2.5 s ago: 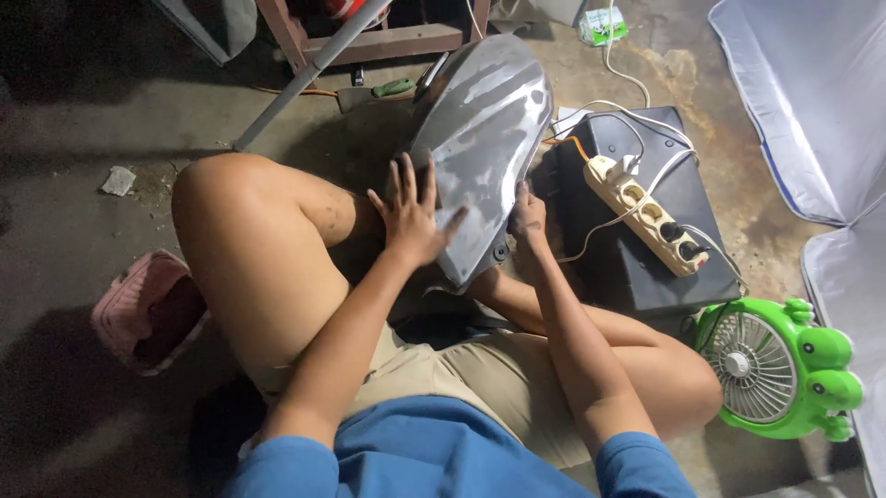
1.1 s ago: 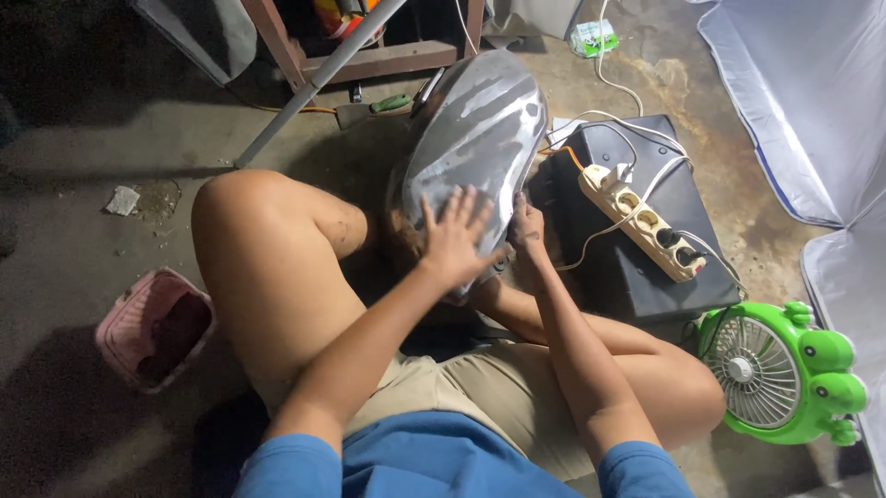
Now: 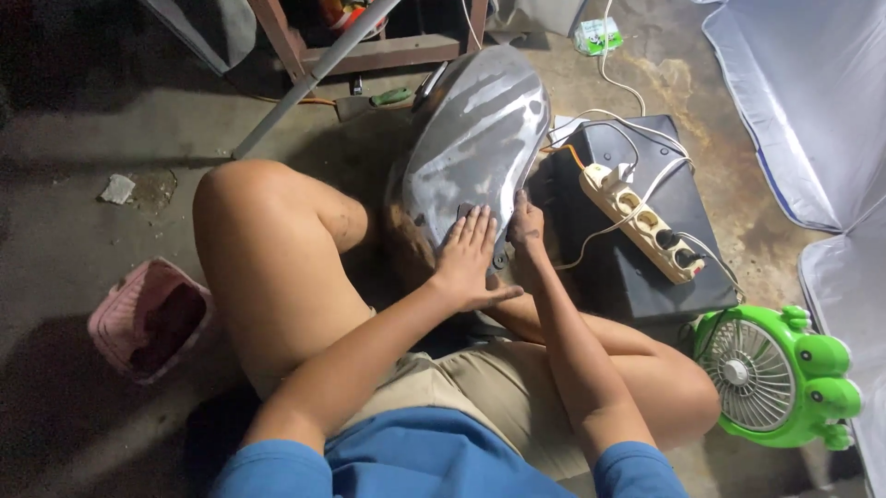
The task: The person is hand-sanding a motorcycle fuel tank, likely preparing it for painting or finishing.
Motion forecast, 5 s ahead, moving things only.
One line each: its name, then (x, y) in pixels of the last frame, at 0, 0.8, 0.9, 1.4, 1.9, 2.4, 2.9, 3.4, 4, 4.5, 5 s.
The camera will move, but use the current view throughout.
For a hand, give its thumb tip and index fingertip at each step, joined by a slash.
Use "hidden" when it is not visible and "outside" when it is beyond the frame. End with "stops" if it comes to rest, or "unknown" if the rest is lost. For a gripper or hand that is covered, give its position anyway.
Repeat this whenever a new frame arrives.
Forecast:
small dark sandpaper piece: (471, 220) (476, 179) (474, 201) (469, 208) (470, 208) (472, 205) (467, 209) (475, 172) (469, 154) (422, 160) (437, 173)
left hand: (523, 287)/(492, 216) (529, 242)/(497, 182) (527, 263)/(496, 199) (521, 264)/(489, 202) (524, 267)/(492, 204) (523, 264)/(493, 201) (520, 269)/(489, 206) (524, 222)/(496, 170) (524, 202)/(492, 152) (482, 201)/(441, 154) (497, 219)/(458, 166)

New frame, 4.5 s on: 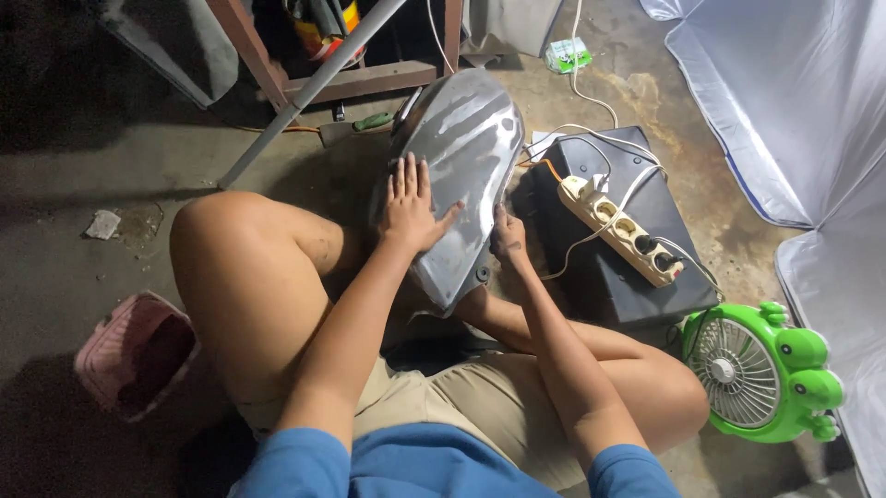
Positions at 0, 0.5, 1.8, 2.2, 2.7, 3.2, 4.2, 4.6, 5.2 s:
small dark sandpaper piece: (404, 173) (420, 185) (421, 225) (421, 221) (402, 201) (426, 196) (457, 218) (458, 213) (463, 223)
left hand: (465, 210)/(423, 166) (480, 227)/(440, 177) (482, 273)/(440, 217) (481, 266)/(438, 212) (466, 240)/(422, 195) (487, 247)/(450, 193) (510, 278)/(480, 215) (511, 274)/(480, 213) (514, 280)/(483, 219)

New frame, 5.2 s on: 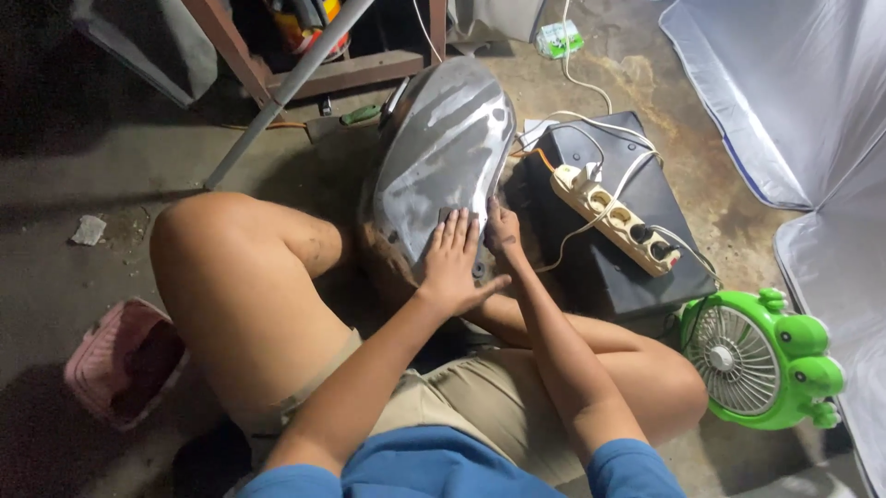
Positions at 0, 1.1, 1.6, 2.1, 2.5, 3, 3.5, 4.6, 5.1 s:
small dark sandpaper piece: (453, 224) (447, 210) (444, 206) (440, 211) (432, 190) (429, 195) (423, 203) (389, 192) (399, 219)
left hand: (508, 280)/(474, 218) (503, 267)/(471, 208) (503, 256)/(465, 201) (500, 265)/(462, 207) (493, 240)/(455, 188) (489, 248)/(452, 194) (484, 258)/(445, 202) (462, 234)/(412, 189) (468, 259)/(415, 209)

